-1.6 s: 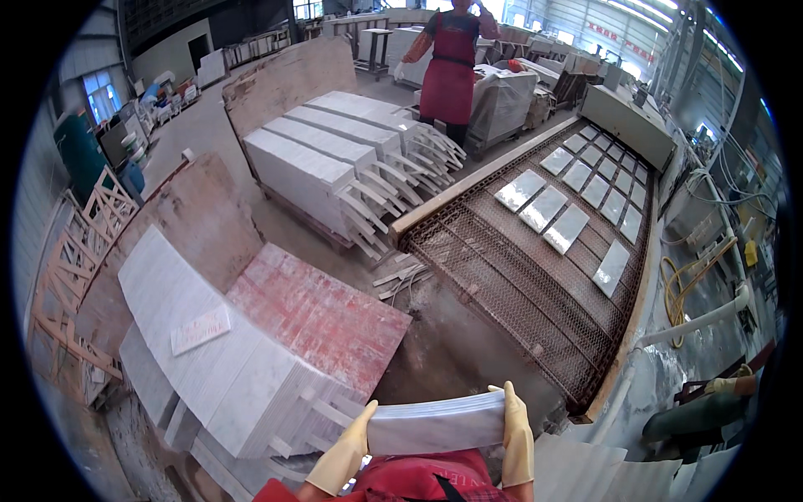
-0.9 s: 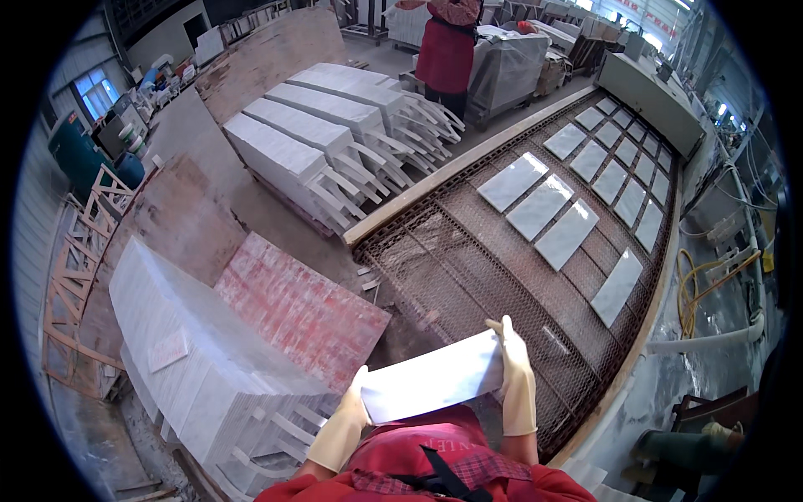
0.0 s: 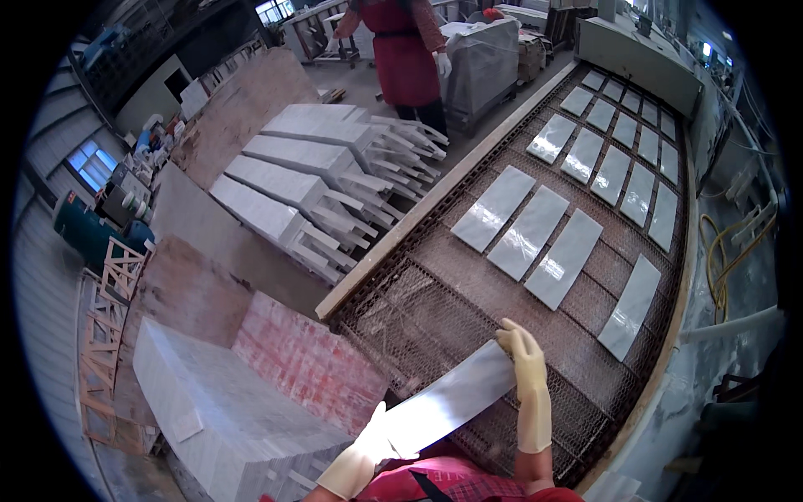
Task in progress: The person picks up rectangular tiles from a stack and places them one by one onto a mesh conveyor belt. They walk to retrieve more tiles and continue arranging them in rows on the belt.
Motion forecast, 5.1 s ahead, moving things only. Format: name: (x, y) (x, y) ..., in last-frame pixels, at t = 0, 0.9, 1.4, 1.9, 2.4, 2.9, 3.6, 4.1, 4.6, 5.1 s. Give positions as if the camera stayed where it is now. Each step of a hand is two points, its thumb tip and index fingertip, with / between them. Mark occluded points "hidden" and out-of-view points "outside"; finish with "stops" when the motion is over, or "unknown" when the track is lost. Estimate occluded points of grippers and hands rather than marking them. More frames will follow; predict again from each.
small bunch of narrow marble tiles: (449, 400) (450, 396) (456, 396) (449, 395) (456, 392) (451, 394) (463, 388) (493, 415) (348, 443) (226, 488)
narrow white marble tile: (449, 400) (456, 397) (466, 402) (506, 411) (573, 316) (597, 273) (597, 297) stops
left hand: (385, 402)/(408, 408) (403, 420)/(420, 411) (409, 431)/(421, 422) (415, 429)/(421, 424) (403, 425)/(412, 418) (394, 425)/(405, 422) (416, 425)/(423, 412) (447, 444)/(446, 442) (332, 482)/(343, 469) outside
right hand: (516, 329)/(509, 322) (453, 423)/(444, 429) (459, 431)/(450, 434) (511, 436)/(505, 442) (573, 336)/(566, 345) (602, 281)/(600, 293) (464, 418)/(460, 423) (497, 402)/(489, 385) (357, 420)/(357, 414) (211, 469)/(226, 471)

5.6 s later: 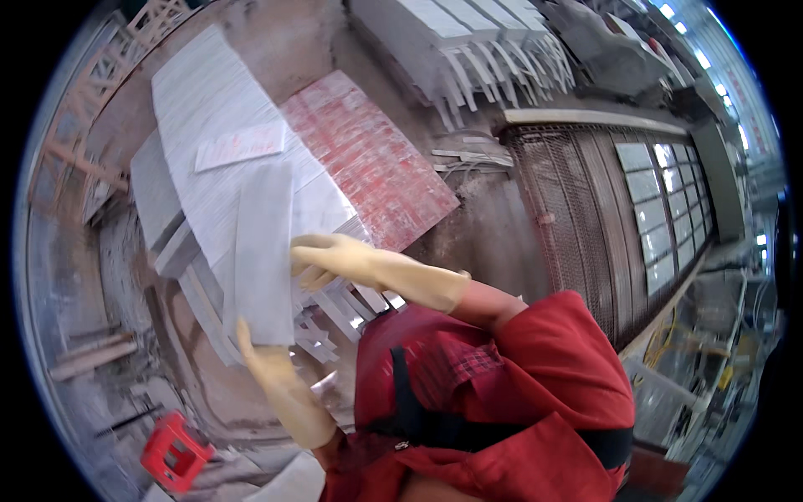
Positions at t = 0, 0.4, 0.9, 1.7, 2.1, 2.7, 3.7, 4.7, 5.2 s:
small bunch of narrow marble tiles: (262, 251) (266, 255) (260, 240) (248, 251) (240, 268) (245, 253) (248, 230) stops
left hand: (240, 318)/(250, 297) (240, 314)/(247, 301) (211, 289)/(225, 291) (266, 309)/(228, 255) (254, 302)/(226, 252) (306, 469)/(298, 468) (184, 414)/(183, 413) (122, 316)/(125, 315) (110, 257)/(114, 260)
right hand: (299, 248)/(294, 248) (449, 224)/(437, 222) (423, 237)/(410, 233) (263, 262)/(207, 250) (237, 261)/(210, 239) (225, 230)/(216, 214) (235, 249)/(244, 235) (165, 299)/(175, 295) (114, 201)/(121, 197)

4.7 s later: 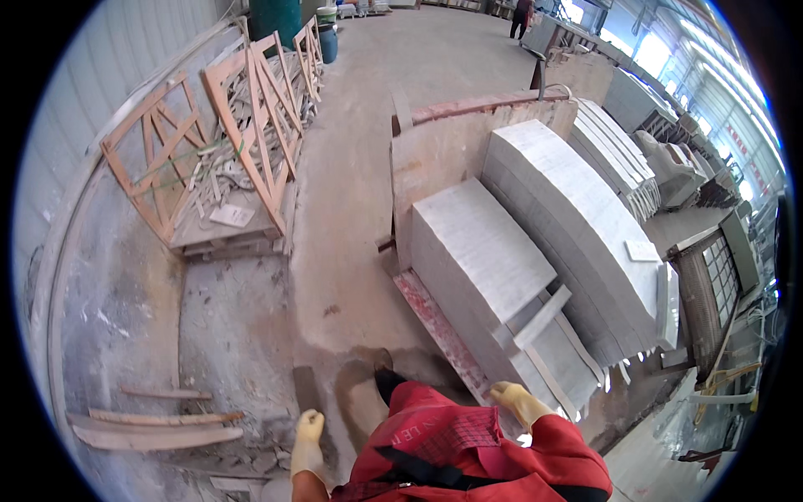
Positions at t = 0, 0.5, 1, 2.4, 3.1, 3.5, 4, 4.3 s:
left hand: (319, 413)/(315, 411) (288, 321)/(289, 326) (296, 191)/(295, 192) (378, 87)/(375, 91) (406, 73)/(402, 77) (433, 69)/(428, 73) (480, 62)/(478, 64) (498, 69)/(495, 72)
right hand: (491, 388)/(492, 383) (414, 249)/(415, 247) (388, 192)/(394, 202) (421, 104)/(419, 112) (452, 91)/(450, 98) (483, 78)/(482, 82) (508, 76)/(506, 81) (521, 83)/(519, 88)

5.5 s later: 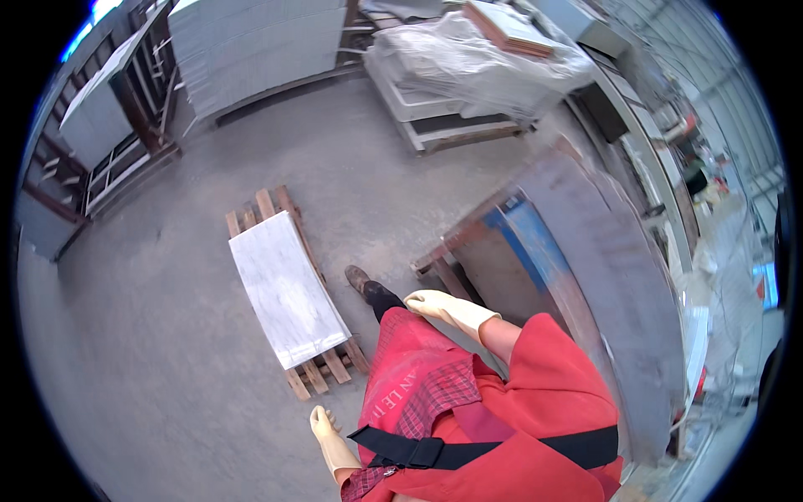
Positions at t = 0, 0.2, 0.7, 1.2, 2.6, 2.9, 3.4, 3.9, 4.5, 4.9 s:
large white marble tile: (286, 289) (286, 289) (286, 289) (271, 288) (281, 288) (291, 292) (273, 295) (267, 244) (357, 151) (411, 94)
left hand: (318, 404)/(316, 404) (325, 400)/(328, 402) (324, 359)/(327, 364) (315, 357)/(325, 367) (318, 367)/(327, 373) (317, 370)/(328, 374) (310, 373)/(300, 370) (236, 297)/(247, 295) (302, 150)/(309, 165) (362, 71)/(367, 88)
right hand: (408, 303)/(407, 300) (373, 261)/(375, 260) (363, 257)/(368, 261) (269, 233)/(265, 222) (283, 228)/(288, 217) (298, 258)/(308, 258) (296, 279)/(296, 284) (294, 227)/(296, 235) (395, 165)/(393, 175) (440, 124)/(437, 131)

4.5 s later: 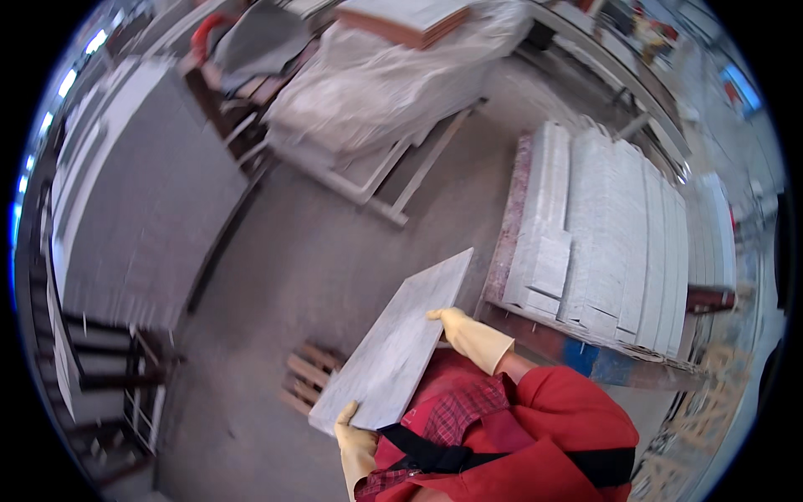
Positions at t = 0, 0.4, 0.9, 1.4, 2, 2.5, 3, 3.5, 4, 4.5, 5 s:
large white marble tile: (391, 349) (397, 242) (505, 104) (579, 74) (580, 56) (587, 41) (600, 27) (613, 31) (626, 40) (647, 54) (650, 51)
left hand: (351, 404)/(360, 393) (327, 274)/(342, 273) (431, 115)/(442, 126) (531, 69)/(537, 85) (551, 43)/(554, 57) (564, 30)/(569, 42) (577, 20)/(580, 29) (593, 22)/(596, 30) (606, 33)/(609, 41) (632, 47)/(632, 53) (640, 48)/(637, 52)
right hand: (426, 313)/(426, 315) (442, 236)/(441, 239) (550, 116)/(549, 122) (612, 94)/(612, 102) (615, 81)/(618, 93) (618, 64)/(622, 75) (627, 45)/(629, 53) (637, 51)/(638, 57) (648, 56)/(650, 63) (662, 68)/(660, 72) (660, 58)/(656, 60)

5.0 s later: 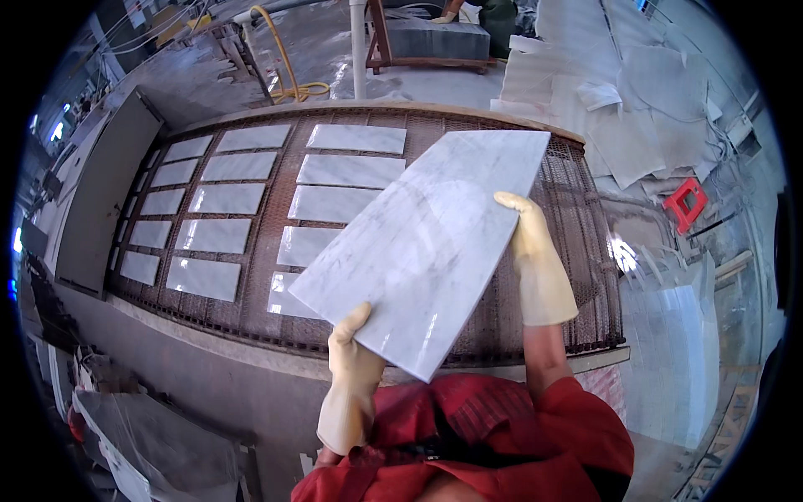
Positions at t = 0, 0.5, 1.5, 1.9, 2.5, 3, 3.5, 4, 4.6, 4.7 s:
large white marble tile: (429, 245) (438, 233) (486, 231) (483, 241) (475, 238) (476, 237) (481, 232) (482, 228) (462, 245) (462, 245)
left hand: (360, 308)/(373, 290) (415, 308)/(411, 292) (373, 337)/(391, 339) (355, 345)/(376, 340) (338, 352)/(352, 344) (437, 333)/(441, 313) (430, 333)/(440, 310) (427, 329)/(440, 308) (408, 361)/(412, 346) (381, 383)/(384, 371)
right hand: (499, 195)/(490, 188) (502, 196)/(489, 199) (549, 286)/(547, 290) (539, 282)/(543, 290) (536, 297)/(544, 294) (537, 298)/(541, 293) (543, 296)/(541, 293) (539, 285)/(540, 286) (579, 259)/(583, 236) (552, 253)/(563, 221)

